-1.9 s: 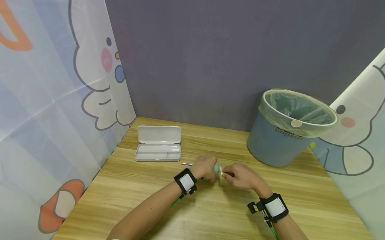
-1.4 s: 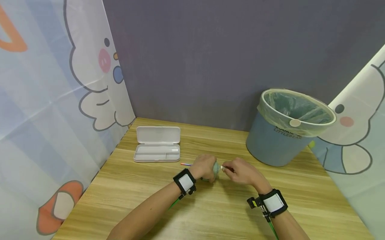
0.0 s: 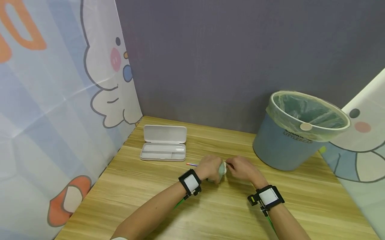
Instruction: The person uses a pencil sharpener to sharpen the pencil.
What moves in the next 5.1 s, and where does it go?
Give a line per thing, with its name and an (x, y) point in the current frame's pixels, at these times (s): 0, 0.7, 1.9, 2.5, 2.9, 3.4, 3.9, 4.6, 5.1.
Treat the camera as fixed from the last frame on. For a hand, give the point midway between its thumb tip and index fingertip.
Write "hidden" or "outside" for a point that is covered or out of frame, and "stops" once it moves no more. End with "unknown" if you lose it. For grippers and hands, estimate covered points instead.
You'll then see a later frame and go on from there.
green hand-crank pencil sharpener: (221, 170) (221, 171) (219, 171) (215, 171) stops
left hand: (219, 180) (219, 180) (224, 175) (214, 163) (200, 167) (199, 170) (198, 170) (196, 170) (194, 170)
right hand: (229, 171) (228, 180) (228, 182) (231, 171) (216, 163) (209, 174) stops

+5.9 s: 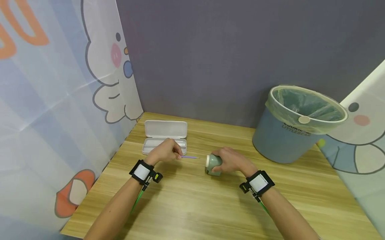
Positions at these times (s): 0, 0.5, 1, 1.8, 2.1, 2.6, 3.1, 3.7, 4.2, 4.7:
purple pencil: (185, 157) (188, 144) (181, 142) (163, 129) (164, 135) (167, 141) (166, 141) (166, 141) (166, 142) (169, 142)
left hand: (179, 160) (184, 149) (182, 142) (158, 131) (156, 136) (160, 141) (159, 142) (158, 143) (158, 144) (168, 138)

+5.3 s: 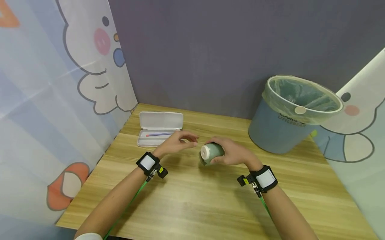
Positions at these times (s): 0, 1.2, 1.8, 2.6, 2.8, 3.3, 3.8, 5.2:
green hand-crank pencil sharpener: (211, 153) (209, 145) (202, 134) (210, 136) (212, 140) (208, 148) (207, 146) (204, 145)
transparent shavings drawer: (204, 161) (199, 151) (196, 142) hidden hidden hidden hidden hidden
left hand: (197, 142) (206, 153) (201, 141) (203, 145) (201, 139) (208, 147) (207, 148) (204, 145)
right hand: (207, 155) (208, 144) (209, 139) (210, 140) (212, 142) (209, 152) (210, 150) (208, 153)

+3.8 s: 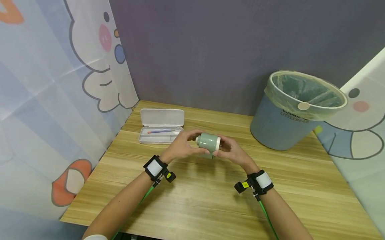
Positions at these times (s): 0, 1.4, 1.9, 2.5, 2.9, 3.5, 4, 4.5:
green hand-crank pencil sharpener: (208, 143) (205, 142) (205, 143) (205, 143) (201, 142) stops
transparent shavings drawer: hidden hidden hidden hidden (212, 147) (220, 147) (237, 133) (275, 107)
left hand: (209, 145) (206, 142) (204, 144) (204, 144) (200, 142) stops
right hand: (211, 147) (209, 150) (208, 151) (210, 150) (215, 150) (225, 149) (246, 136) (286, 108)

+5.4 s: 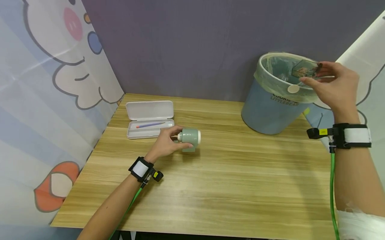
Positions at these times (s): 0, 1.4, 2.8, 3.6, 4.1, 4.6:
transparent shavings drawer: (304, 69) (302, 72) (300, 76) (306, 70) (303, 69) (275, 80)
right hand: (317, 66) (313, 67) (311, 71) (316, 66) (314, 67) (284, 81)

